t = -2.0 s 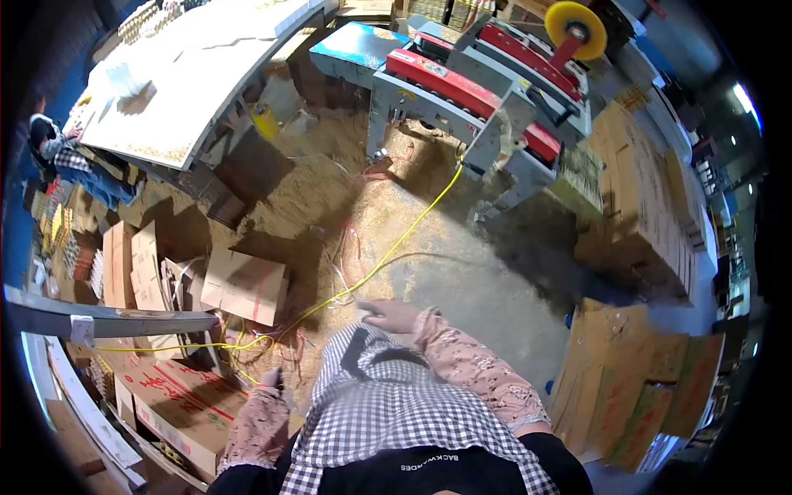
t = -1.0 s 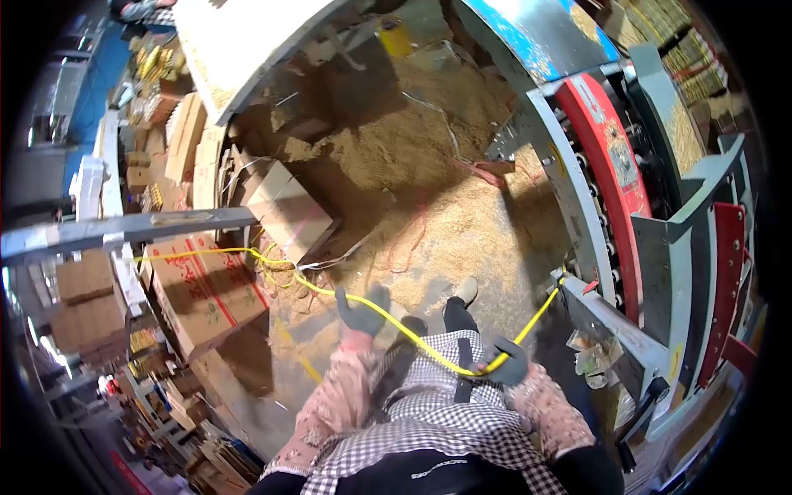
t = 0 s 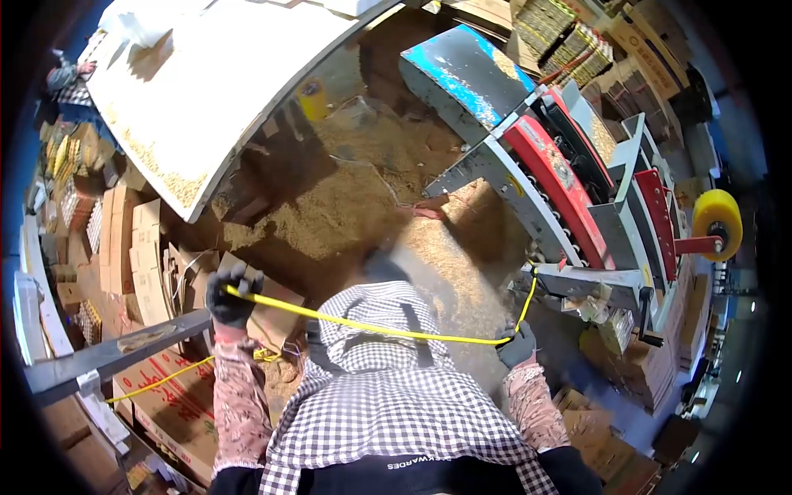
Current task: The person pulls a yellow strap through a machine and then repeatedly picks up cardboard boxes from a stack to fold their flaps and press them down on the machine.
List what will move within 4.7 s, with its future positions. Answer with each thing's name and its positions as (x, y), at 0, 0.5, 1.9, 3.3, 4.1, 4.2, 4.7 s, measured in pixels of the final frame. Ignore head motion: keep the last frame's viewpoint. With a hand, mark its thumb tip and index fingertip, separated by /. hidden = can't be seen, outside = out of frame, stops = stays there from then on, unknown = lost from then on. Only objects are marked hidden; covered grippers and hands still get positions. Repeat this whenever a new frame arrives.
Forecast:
yellow power cable: (377, 329) (392, 231) (502, 71) (665, 151) (646, 184) (656, 207) (640, 247)
grey and red carton sealing machine: (582, 198) (582, 198) (582, 198) (609, 223) (583, 249) (579, 265) (563, 305)
left hand: (213, 280)/(222, 278) (146, 214)/(154, 177) outside (649, 152)/(639, 167) (619, 204)/(609, 188) (624, 232)/(616, 213) (598, 263)/(595, 248)
right hand: (521, 320)/(513, 323) (516, 264)/(511, 266) (516, 286)/(528, 279) (673, 321)/(667, 315) (649, 366)/(644, 362) (635, 386)/(630, 380) (585, 468)/(582, 464)

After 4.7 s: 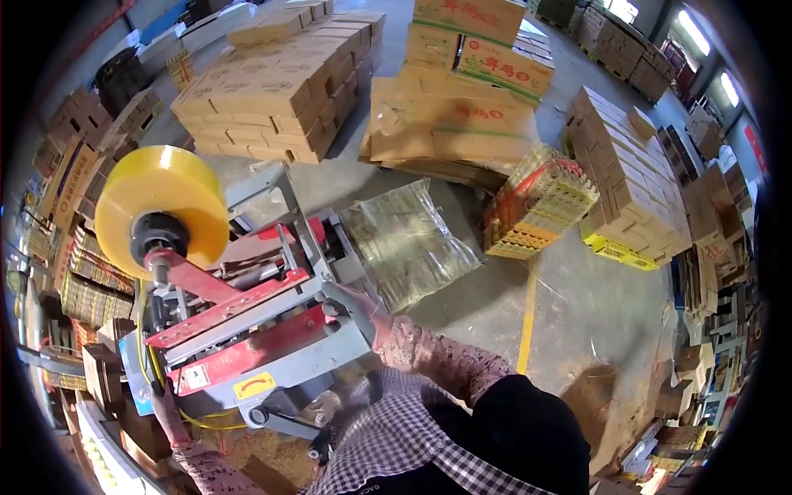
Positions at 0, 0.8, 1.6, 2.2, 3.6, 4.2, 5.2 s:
yellow power cable: (144, 328) (225, 351) (591, 319) (681, 285) (721, 273) (722, 365) (724, 393)
grey and red carton sealing machine: (241, 322) (433, 354) (658, 333) (700, 303) (717, 275) (707, 327) (694, 347)
left hand: (171, 381)/(168, 378) (280, 428)/(255, 426) (596, 396)/(580, 406) (678, 336)/(674, 339) (711, 292)/(709, 289) (718, 343)/(717, 339) (725, 379)/(723, 379)
right hand: (344, 282)/(337, 295) (574, 323)/(557, 339) (691, 317)/(683, 321) (713, 286)/(707, 291) (715, 271)/(713, 270) (713, 272)/(709, 269) (723, 287)/(719, 286)

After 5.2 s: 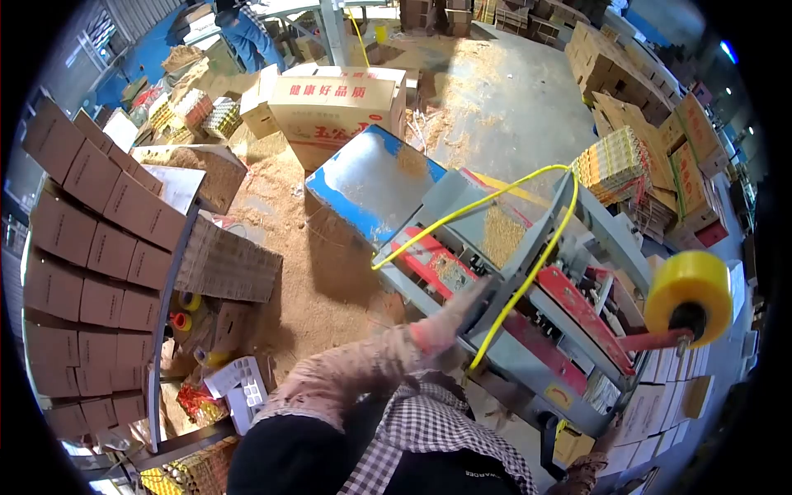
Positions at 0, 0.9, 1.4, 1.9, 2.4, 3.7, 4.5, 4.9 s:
yellow power cable: (483, 200) (479, 249) (441, 180) (516, 167) (539, 274) (347, 416) (294, 447) (296, 436)
grey and red carton sealing machine: (532, 303) (479, 219) (500, 233) (528, 283) (537, 322) (409, 427) (387, 468) (375, 464)
left hand: (487, 296)/(493, 279) (349, 234)/(348, 235) (343, 89)/(341, 97) (503, 27)/(513, 30) (519, 301)/(526, 309) (330, 464)/(351, 468) (287, 479)/(306, 479) (285, 474)/(287, 462)
right hand: (616, 412)/(613, 408) (495, 313)/(513, 281) (426, 288)/(442, 268) (436, 301)/(455, 287) (596, 444)/(597, 439) outside outside outside

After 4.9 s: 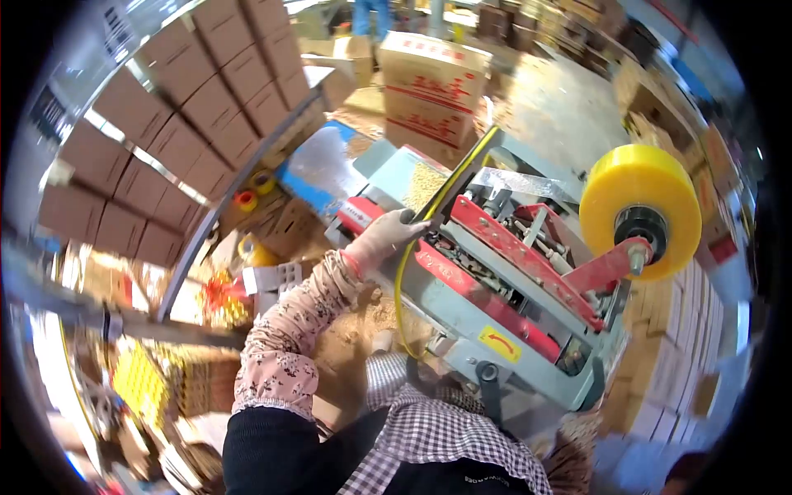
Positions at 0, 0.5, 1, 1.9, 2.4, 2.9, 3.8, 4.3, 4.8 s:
yellow power cable: (445, 189) (438, 173) (426, 139) (440, 82) stops
grey and red carton sealing machine: (489, 272) (493, 258) (481, 198) (435, 152) stops
brown cardboard egg box: (223, 27) (223, 27) (223, 27) (223, 27) (223, 27) (211, 21) (282, 39) (286, 112) (286, 112)
left hand: (427, 224)/(421, 228) (412, 225)/(398, 225) (410, 176)/(397, 183) (269, 336)/(271, 335) (230, 193)/(238, 192) (231, 64)/(238, 57) (246, 71)/(243, 62) (254, 139)/(255, 124) (249, 133)/(251, 116)
right hand: (603, 367)/(591, 354) (599, 346)/(586, 337) (600, 259)/(585, 254) (644, 143)/(651, 121) (216, 79)/(214, 66) (199, 30)/(196, 14) (292, 5)/outside (313, 128)/(313, 118) (296, 120)/(295, 122)

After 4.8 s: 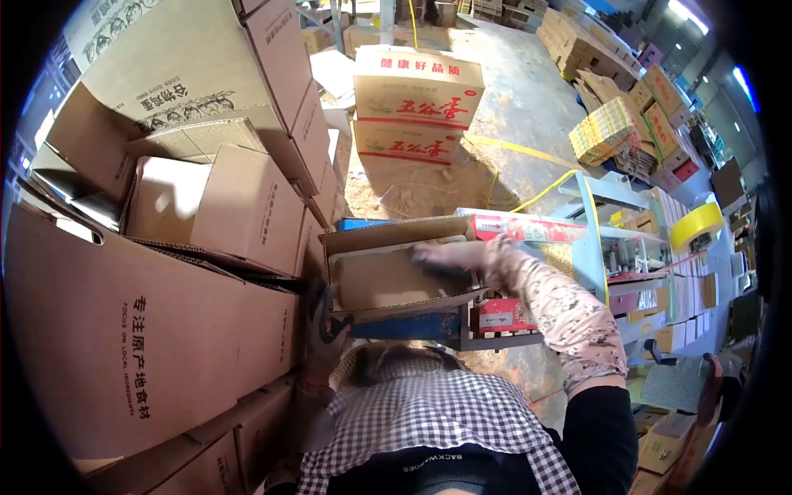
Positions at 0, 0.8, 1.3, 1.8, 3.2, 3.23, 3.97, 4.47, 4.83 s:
brown cardboard egg box: (398, 272) (401, 268) (412, 260) (498, 267) hidden hidden hidden hidden hidden
brown cardboard egg box: (142, 22) (142, 22) (142, 22) (142, 22) (402, 213) (402, 216) (402, 262) (406, 259) (400, 259)
left hand: (351, 330)/(326, 293) (339, 284)/(323, 265) (342, 254)/(340, 246) (462, 241)/(438, 213) (317, 236)/(307, 211) (321, 235)/(310, 208) (374, 307)/(362, 277) (368, 299)/(353, 257) (368, 271)/(346, 233)
right hand: (429, 283)/(412, 277) (433, 263)/(430, 233) (427, 296)/(423, 255) unknown

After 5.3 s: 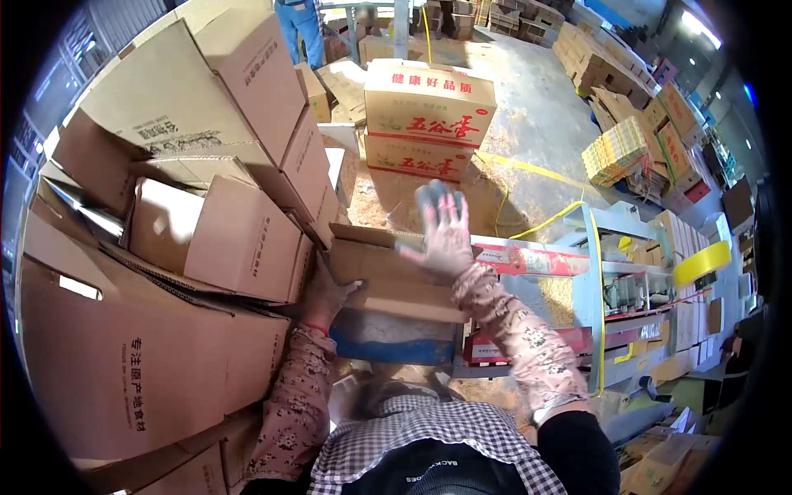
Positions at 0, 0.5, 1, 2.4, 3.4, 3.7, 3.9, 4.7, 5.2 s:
brown cardboard egg box: (396, 278) (461, 286) hidden hidden hidden hidden hidden hidden hidden
brown cardboard egg box: (204, 101) (204, 101) (187, 97) (402, 306) (510, 300) hidden hidden hidden hidden
brown cardboard egg box: (213, 233) (213, 233) (213, 233) (213, 233) (213, 233) (213, 233) (213, 233) (205, 222) (421, 281)
left hand: (362, 283)/(318, 248) (397, 278)/(385, 262) (309, 184)/(313, 172) (340, 299)/(325, 280) (334, 375)/(336, 357) (324, 385)/(328, 364) (330, 383)/(331, 362) (319, 309)/(325, 291) (285, 276)/(294, 255)
right hand: (400, 270)/(411, 219) (444, 325)/(459, 282) (173, 88)/(206, 57) (403, 311)/(411, 277) (417, 255)/(435, 245) (326, 383)/(329, 377) (375, 359)/(374, 352) (225, 301)/(202, 278) (502, 351)/(497, 321)

